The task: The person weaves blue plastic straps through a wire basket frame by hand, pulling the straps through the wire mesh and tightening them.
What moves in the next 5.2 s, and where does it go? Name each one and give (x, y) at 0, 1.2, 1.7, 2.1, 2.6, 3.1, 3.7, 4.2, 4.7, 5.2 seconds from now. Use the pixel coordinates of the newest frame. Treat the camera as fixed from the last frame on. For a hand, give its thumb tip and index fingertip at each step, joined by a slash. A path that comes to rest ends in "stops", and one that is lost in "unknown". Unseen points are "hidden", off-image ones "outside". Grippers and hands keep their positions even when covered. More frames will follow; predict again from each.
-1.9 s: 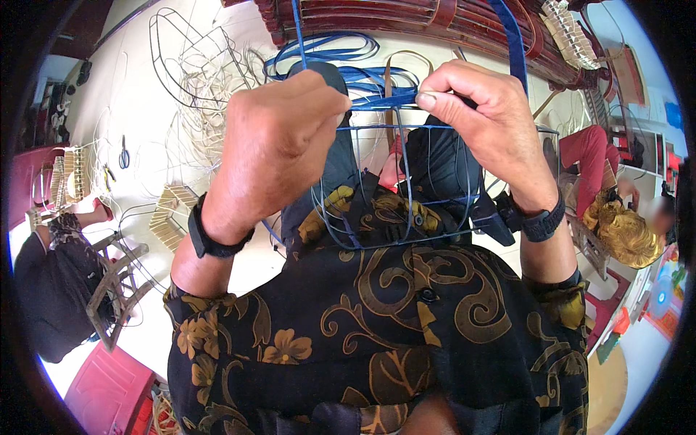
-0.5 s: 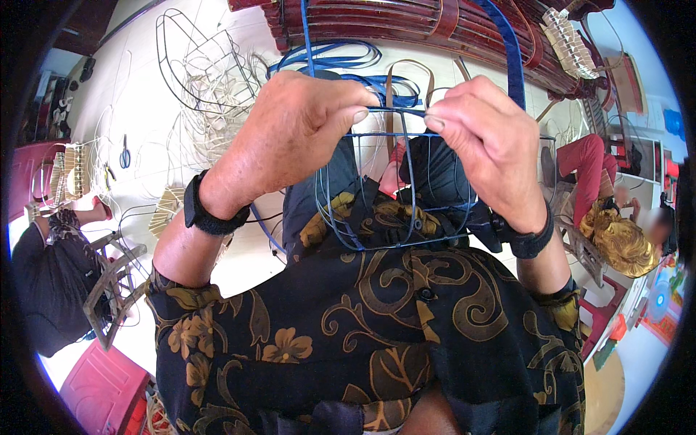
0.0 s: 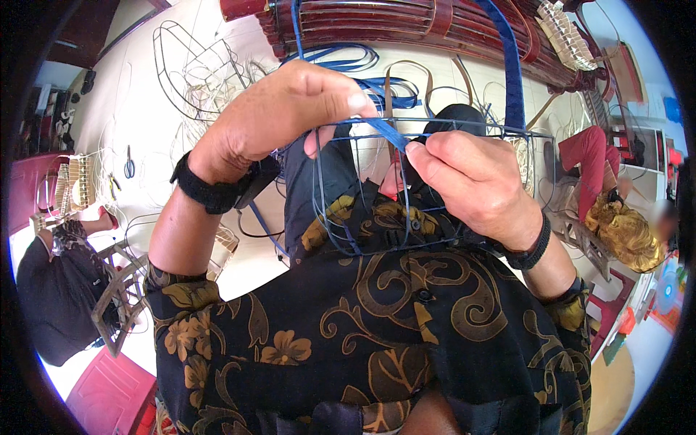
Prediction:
wire basket frame with blue handle: (411, 179) (424, 173) (427, 173) (430, 172) (428, 178) (428, 180) (431, 177) (427, 175) (430, 177) (435, 175)
long blue plastic strap: (391, 135) (423, 190) (413, 199) (412, 195) (411, 201) (422, 202) (423, 200) (423, 199) (407, 200) (535, 110)
left hand: (364, 109)/(370, 119) (374, 118)/(357, 114) (363, 101)/(362, 105) (366, 96)/(361, 103) (375, 104)/(366, 114) (364, 100)/(367, 99) (386, 106)/(378, 127) (387, 112)/(381, 132) (379, 117)/(369, 142) (370, 109)/(364, 129)
right hand: (423, 168)/(423, 160) (464, 179)/(468, 143) (433, 99)/(415, 89) (403, 97)/(380, 96) (382, 115)/(353, 104) (386, 104)/(363, 89) (390, 102)/(370, 81) (398, 111)/(377, 109) (428, 51)/(425, 33) (669, 155)/(667, 132)

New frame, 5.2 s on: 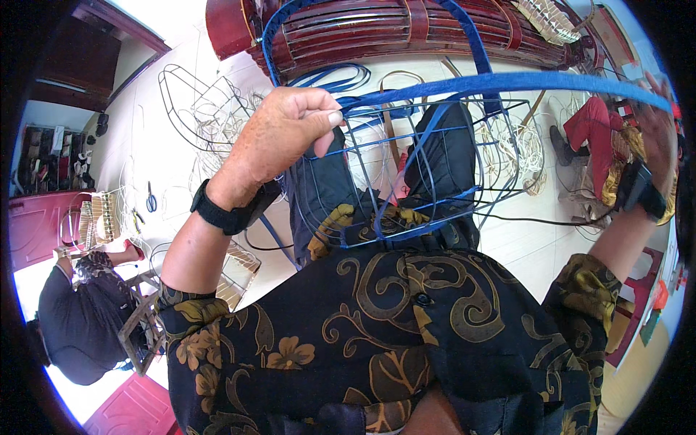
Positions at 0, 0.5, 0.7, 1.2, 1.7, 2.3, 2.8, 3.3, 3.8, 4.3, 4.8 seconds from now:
wire basket frame with blue handle: (408, 163) (421, 151) (417, 150) (416, 154) (396, 166) (388, 169) (384, 166) (385, 172) (403, 172) (401, 176) (395, 170)
long blue plastic strap: (500, 83) (522, 144) (522, 157) (494, 168) (384, 130) (356, 117) (358, 112) (353, 128) stops
left hand: (337, 115)/(335, 134) (317, 103)/(323, 111) (312, 96)/(321, 98) (318, 108)/(332, 106) (331, 119)/(346, 112) (333, 127)/(344, 110) (329, 132)/(339, 120) (333, 132)/(346, 125) (347, 111)/(344, 138) (334, 95)/(345, 130) (351, 123)/(344, 141)

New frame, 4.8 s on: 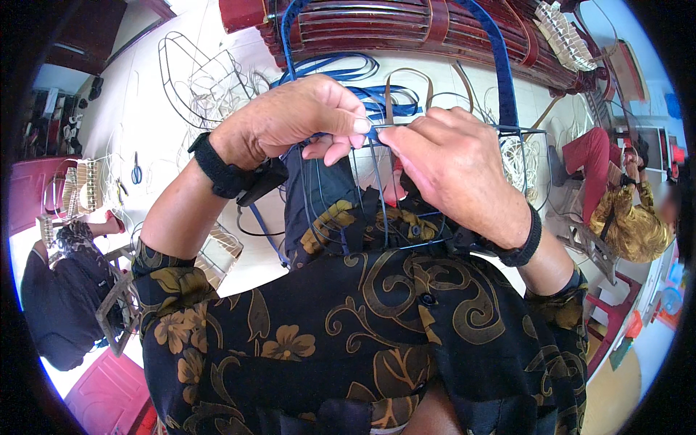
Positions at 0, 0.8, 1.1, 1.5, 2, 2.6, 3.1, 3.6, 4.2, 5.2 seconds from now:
long blue plastic strap: (373, 134) (373, 135) (376, 135) (382, 136) (377, 132) (381, 130) (378, 129) (392, 131) (391, 93) (377, 131)
left hand: (372, 127)/(360, 145) (359, 121)/(366, 136) (370, 132)/(362, 143) (370, 132)/(360, 143) (355, 121)/(375, 120) (359, 133)/(366, 134) (362, 129)/(366, 129) (377, 122)/(352, 135) (374, 119)/(353, 121) (389, 117)/(383, 149)
right hand: (405, 166)/(402, 149) (406, 167)/(403, 153) (402, 162)/(399, 144) (393, 150)/(400, 138) (401, 148)/(401, 145) (409, 148)/(410, 146) (405, 149)/(408, 149) (412, 150)/(415, 144) (392, 133)/(396, 123) (398, 131)/(404, 124)

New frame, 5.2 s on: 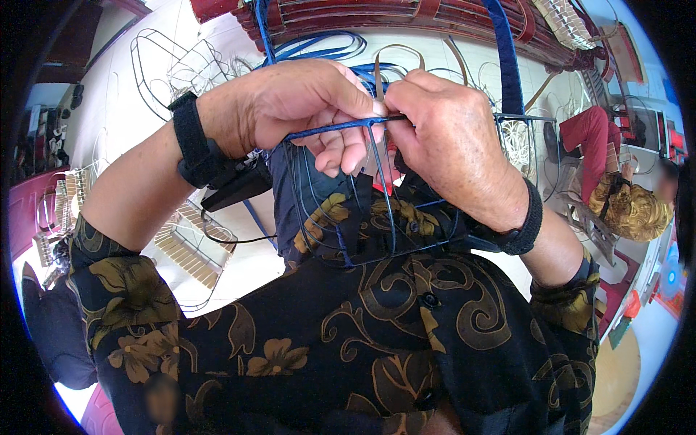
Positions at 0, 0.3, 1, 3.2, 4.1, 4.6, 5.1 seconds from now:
wire basket frame with blue handle: (405, 183) (408, 187) (415, 181) (428, 171) (421, 170) (429, 196) (420, 206)
long blue plastic strap: (368, 122) (375, 126) (444, 152) (561, 125) (505, 235) (431, 217) (400, 162)
left hand: (382, 107)/(376, 144) (387, 107)/(383, 139) (399, 105)/(392, 111) (348, 106)/(339, 114) (307, 116)/(303, 116) (340, 141)/(338, 140) (350, 142)/(352, 145)
right hand: (392, 120)/(399, 113) (400, 120)/(403, 109) (436, 93)/(426, 59) unknown

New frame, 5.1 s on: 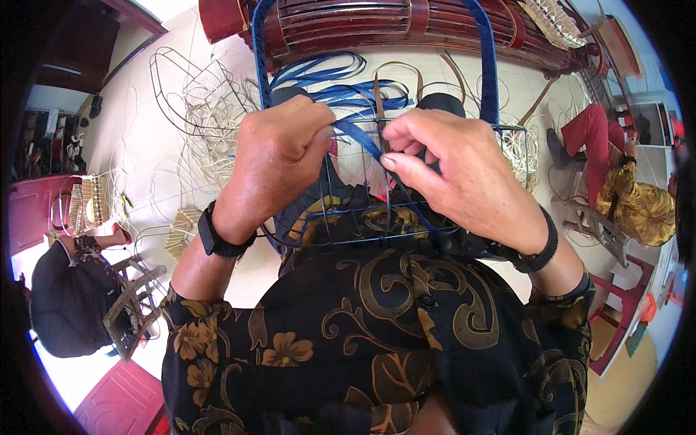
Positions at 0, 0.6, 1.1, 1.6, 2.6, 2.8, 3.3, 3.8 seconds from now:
wire basket frame with blue handle: (389, 183) (363, 178) (361, 179) (368, 176) stops
long blue plastic strap: (364, 140) (342, 118) (338, 114) (343, 122) (346, 113) (345, 114) (345, 119) (348, 122)
left hand: (323, 128)/(323, 129) (319, 122)/(329, 112) (308, 124)/(328, 92) (318, 115)/(330, 117) (335, 121)/(323, 139) (335, 121)/(324, 138) (337, 111)/(328, 132) (343, 108)/(336, 129)
right hand: (389, 160)/(394, 141) (375, 121)/(362, 111) (364, 103)/(362, 99) (380, 150)/(376, 138) (378, 113)/(373, 108) (380, 126)/(371, 116) (382, 141)/(374, 130) (377, 150)/(377, 139)

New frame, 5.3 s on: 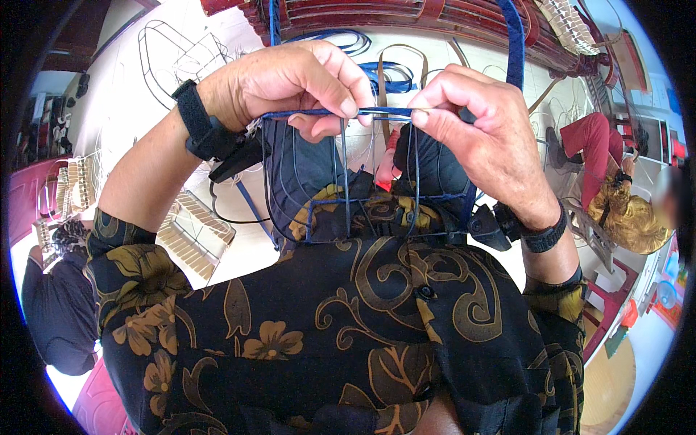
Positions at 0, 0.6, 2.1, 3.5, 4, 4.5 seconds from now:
wire basket frame with blue handle: (394, 174) (394, 179) (415, 174) (421, 172) (416, 165) (421, 154)
long blue plastic strap: (387, 111) (380, 126) (417, 157) (424, 156) (538, 98) (507, 160)
left hand: (363, 113)/(368, 120) (368, 104)/(366, 130) (369, 104)/(372, 94) (372, 106)/(377, 89) (376, 105)/(355, 109) (353, 87)/(345, 89)
right hand: (418, 117)/(424, 114) (409, 167)/(413, 158) (419, 94)/(406, 86) (441, 62)/(405, 40) unknown

